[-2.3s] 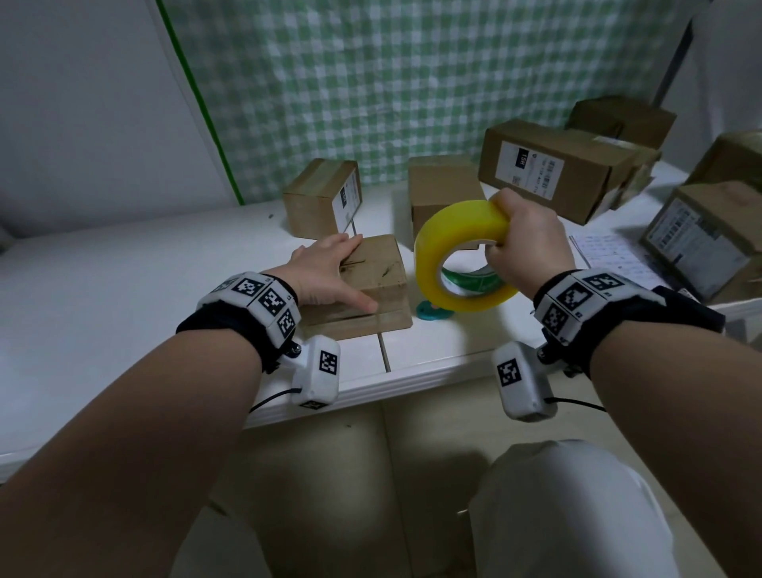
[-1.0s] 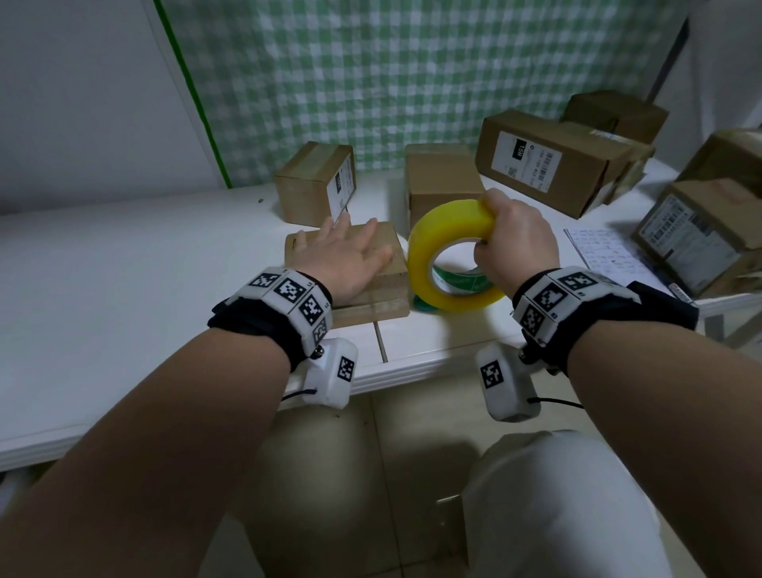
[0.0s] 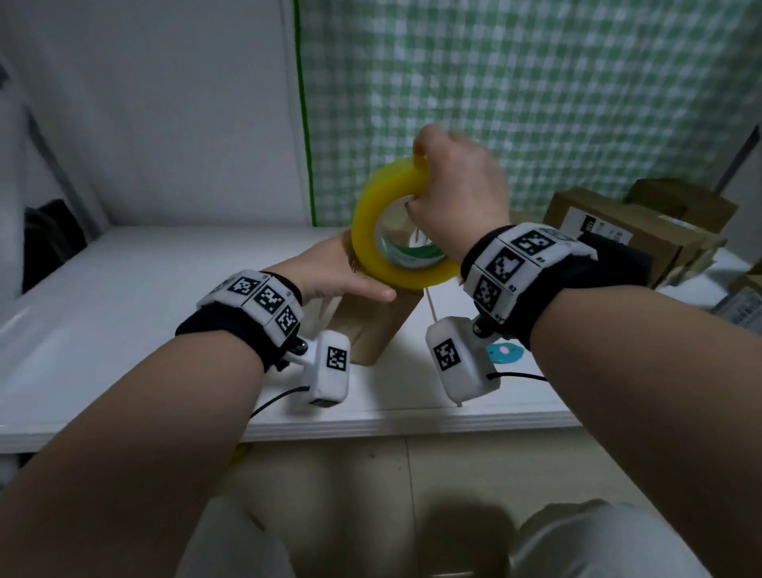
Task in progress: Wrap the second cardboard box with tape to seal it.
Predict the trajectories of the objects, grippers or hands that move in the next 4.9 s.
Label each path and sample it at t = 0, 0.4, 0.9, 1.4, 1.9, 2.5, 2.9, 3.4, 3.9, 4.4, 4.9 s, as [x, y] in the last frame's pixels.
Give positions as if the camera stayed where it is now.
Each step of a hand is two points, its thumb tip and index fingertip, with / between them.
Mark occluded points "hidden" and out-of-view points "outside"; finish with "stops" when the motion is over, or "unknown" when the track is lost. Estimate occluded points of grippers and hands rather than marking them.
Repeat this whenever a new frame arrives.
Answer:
yellow tape roll: [407, 224] [364, 217] [342, 219] [425, 235] [439, 256] [436, 280] [446, 248] [335, 277] [422, 273] [480, 325] [481, 335]
small scuffed cardboard box: [371, 319] [353, 317] [342, 316] [343, 302] [340, 301] [342, 301] [390, 302] [366, 346] [360, 331] [366, 327] [366, 327]
left hand: [390, 297]/[396, 249] [371, 284]/[363, 256] [350, 302]/[349, 270] [347, 299]/[349, 244] [345, 303]/[346, 246] [344, 299]/[345, 243] [371, 319]/[356, 260] [337, 351]/[339, 294] [331, 357]/[333, 286] stops
right hand: [419, 193]/[418, 154] [358, 186]/[378, 144] [371, 207]/[372, 161] [448, 220]/[440, 176] [460, 240]/[455, 202] [458, 268]/[451, 232] [454, 219]/[449, 172] [328, 262]/[321, 203] [433, 252]/[395, 208] [484, 296]/[436, 271] [480, 305]/[434, 285]

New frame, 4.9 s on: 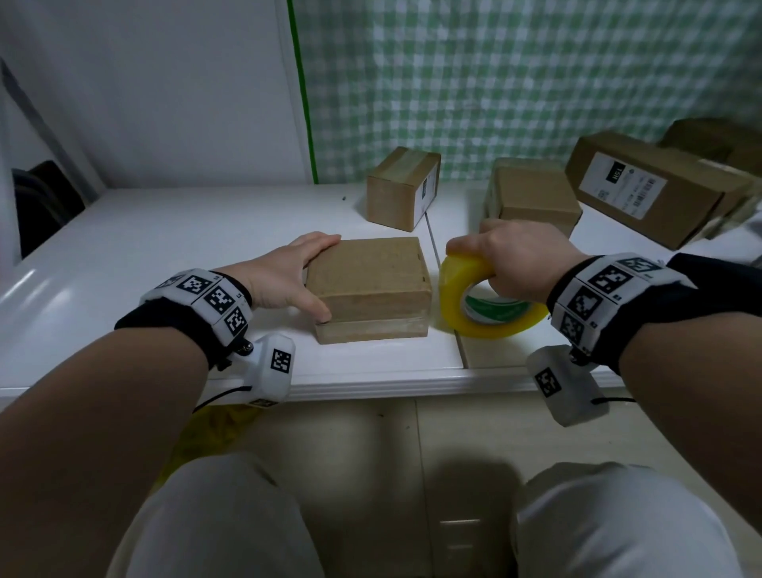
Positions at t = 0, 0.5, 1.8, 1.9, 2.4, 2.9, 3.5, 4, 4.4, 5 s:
yellow tape roll: [493, 294] [476, 298] [413, 175] [389, 177] [444, 189] [463, 215] [470, 241] [395, 202] [330, 238] [443, 246]
small scuffed cardboard box: [369, 287] [378, 286] [383, 295] [372, 299] [357, 287] [360, 283] [361, 279] [389, 307] [380, 310] [377, 300]
left hand: [333, 318]/[339, 243] [345, 320]/[338, 236] [392, 284]/[391, 228] [379, 291]/[387, 247] [369, 287]/[367, 213] [362, 286]/[368, 213] [368, 286]/[367, 207] [380, 296]/[386, 238] [339, 323]/[347, 292] [344, 333]/[359, 253]
right hand: [492, 262]/[441, 241] [474, 261]/[426, 253] [421, 151]/[444, 87] [390, 165]/[420, 99] [467, 177]/[460, 109] [490, 207]/[486, 152] [496, 230]/[492, 179] [391, 174]/[383, 109] [347, 226]/[306, 150] [452, 225]/[392, 173]

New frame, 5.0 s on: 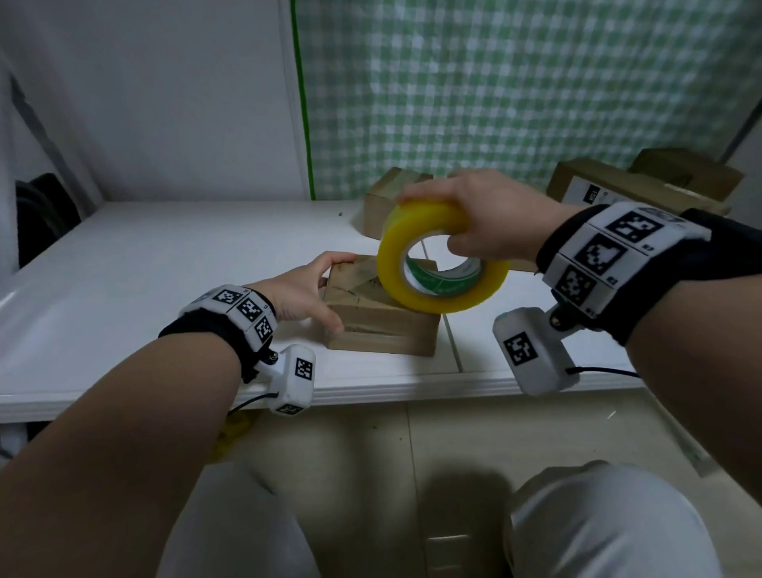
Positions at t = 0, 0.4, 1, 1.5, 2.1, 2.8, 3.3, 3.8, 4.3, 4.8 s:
yellow tape roll: [442, 256] [439, 257] [499, 286] [499, 315] [494, 327] [506, 355] [519, 317] [516, 311] [489, 341] [476, 395]
small scuffed cardboard box: [379, 307] [388, 315] [399, 303] [397, 303] [402, 301] [409, 305] [415, 285] [430, 291] [428, 285] [447, 302]
left hand: [349, 338]/[361, 263] [384, 328]/[385, 270] [367, 328]/[379, 249] [366, 327]/[379, 252] [401, 339]/[391, 248] [438, 377]/[463, 281] [423, 337]/[455, 246] [433, 331]/[433, 241] [411, 333]/[425, 256] [440, 293]/[436, 269]
right hand: [450, 237]/[396, 190] [436, 228]/[397, 184] [496, 255]/[438, 230] [496, 284]/[440, 265] [493, 292]/[436, 274] [494, 327]/[462, 289] [515, 289]/[495, 244] [512, 283]/[480, 234] [480, 328]/[470, 270] [459, 334]/[463, 351]

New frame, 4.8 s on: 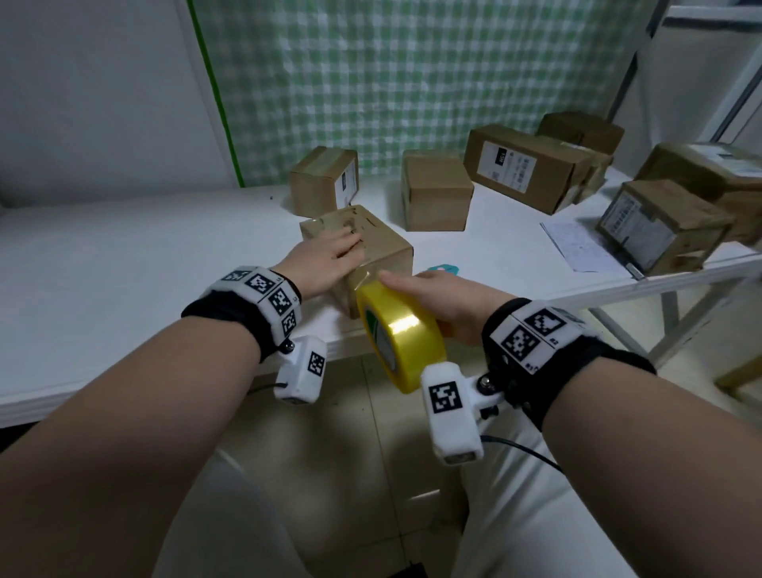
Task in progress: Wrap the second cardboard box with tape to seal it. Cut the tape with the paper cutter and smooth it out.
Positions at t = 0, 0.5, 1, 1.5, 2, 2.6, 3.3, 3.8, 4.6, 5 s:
yellow tape roll: [399, 334] [411, 388] [396, 386] [394, 385] [375, 400] [364, 392] [369, 391] [365, 391] [359, 389] [358, 389]
small scuffed cardboard box: [361, 253] [373, 270] stops
teal paper cutter: [443, 269] [443, 269] [443, 269] [443, 269] [434, 276] [450, 294] [387, 284] [366, 291] stops
left hand: [362, 252]/[360, 233] [378, 265]/[367, 233] [354, 285]/[340, 306] [383, 338]/[389, 332] [370, 352]/[373, 340] [372, 338]/[376, 322] [369, 334]/[375, 335] [366, 332]/[371, 331] [361, 325]/[364, 329] [361, 325]/[361, 330]
right hand: [375, 280]/[387, 299] [378, 318]/[401, 348] [381, 334]/[389, 359] [379, 330]/[384, 359] [446, 282]/[424, 261] [439, 296]/[448, 279] [375, 293]/[383, 285] [355, 303]/[360, 289] stops

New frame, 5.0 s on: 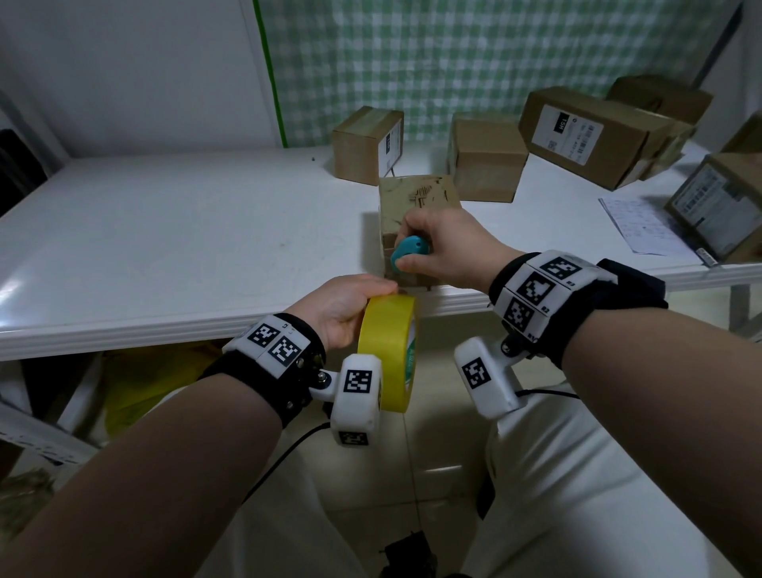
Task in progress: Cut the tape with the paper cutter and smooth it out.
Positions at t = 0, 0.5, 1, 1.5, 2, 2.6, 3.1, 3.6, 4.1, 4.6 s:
yellow tape roll: [388, 350] [377, 355] [360, 330] [359, 307] [358, 297] [353, 277] [326, 245] [295, 228] stops
small scuffed cardboard box: [417, 224] [417, 224] [417, 224] [417, 224] [417, 224] [417, 224] [417, 224] [417, 224] [434, 205] [434, 208]
teal paper cutter: [410, 248] [427, 253] [410, 233] [418, 205] [412, 200] [399, 191] [436, 177] [483, 212] stops
left hand: [396, 287]/[396, 292] [386, 296]/[392, 301] [371, 273]/[372, 265] [365, 240]/[359, 216] [360, 235]/[377, 226] [363, 223]/[363, 188] [347, 225]/[347, 180] [353, 244]/[336, 213] [431, 223]/[429, 186] [423, 252]/[427, 191]
right hand: [396, 264]/[400, 248] [416, 270]/[420, 256] [378, 267]/[391, 251] [383, 233]/[394, 209] [364, 228]/[371, 213] [363, 198]/[373, 210] [410, 181]/[417, 175] [451, 206]/[456, 200] [451, 207]/[448, 200] [451, 207]/[449, 201]

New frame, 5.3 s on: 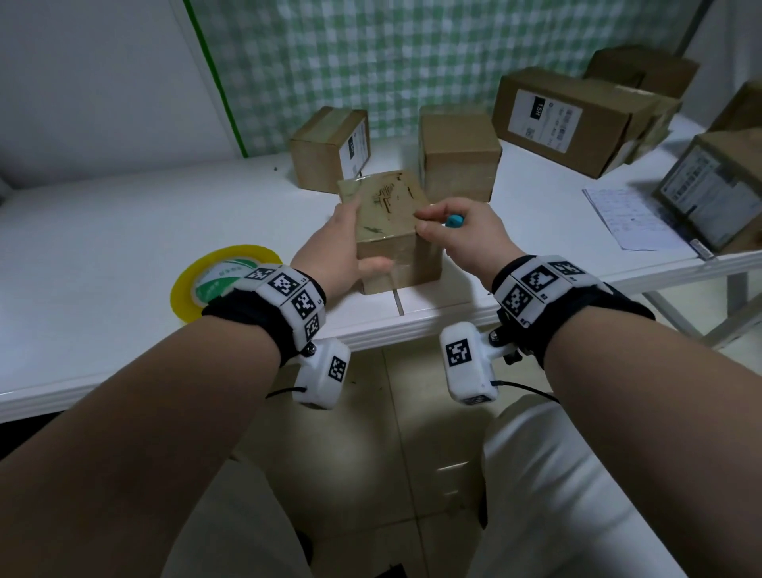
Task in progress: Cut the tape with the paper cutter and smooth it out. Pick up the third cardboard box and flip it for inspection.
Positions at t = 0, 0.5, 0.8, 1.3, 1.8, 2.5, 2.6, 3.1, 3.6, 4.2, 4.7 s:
small scuffed cardboard box: [392, 231] [383, 208] [371, 173] [402, 153] [425, 145] stops
teal paper cutter: [454, 220] [458, 195] hidden hidden hidden [444, 151] [443, 155] [441, 146] [450, 219] [445, 236] [452, 241]
small cardboard box with white label: [330, 148] [330, 148] [330, 148] [330, 148] [330, 148] [331, 148] [331, 148] [321, 151] [363, 196] [369, 237] [373, 224]
plain brown cardboard box: [460, 155] [460, 155] [453, 149] [467, 146] [488, 132] stops
left hand: [395, 263]/[361, 194] [372, 194]/[362, 180] [358, 163]/[356, 159] [392, 139]/[382, 153] [410, 150]/[413, 152] [356, 141]/[302, 126] [351, 147]/[310, 135] [319, 152]/[292, 130] [317, 246]/[313, 172] [316, 241]/[321, 207] [314, 244]/[316, 205]
right hand: [415, 222]/[413, 213] [436, 199]/[422, 194] [434, 151]/[474, 124] [474, 150]/[476, 136] [453, 140]/[468, 136] [435, 150]/[431, 133] [434, 152]/[429, 135] [420, 139]/[416, 140] [406, 182]/[408, 192] [402, 262]/[410, 207] [420, 279]/[429, 190]

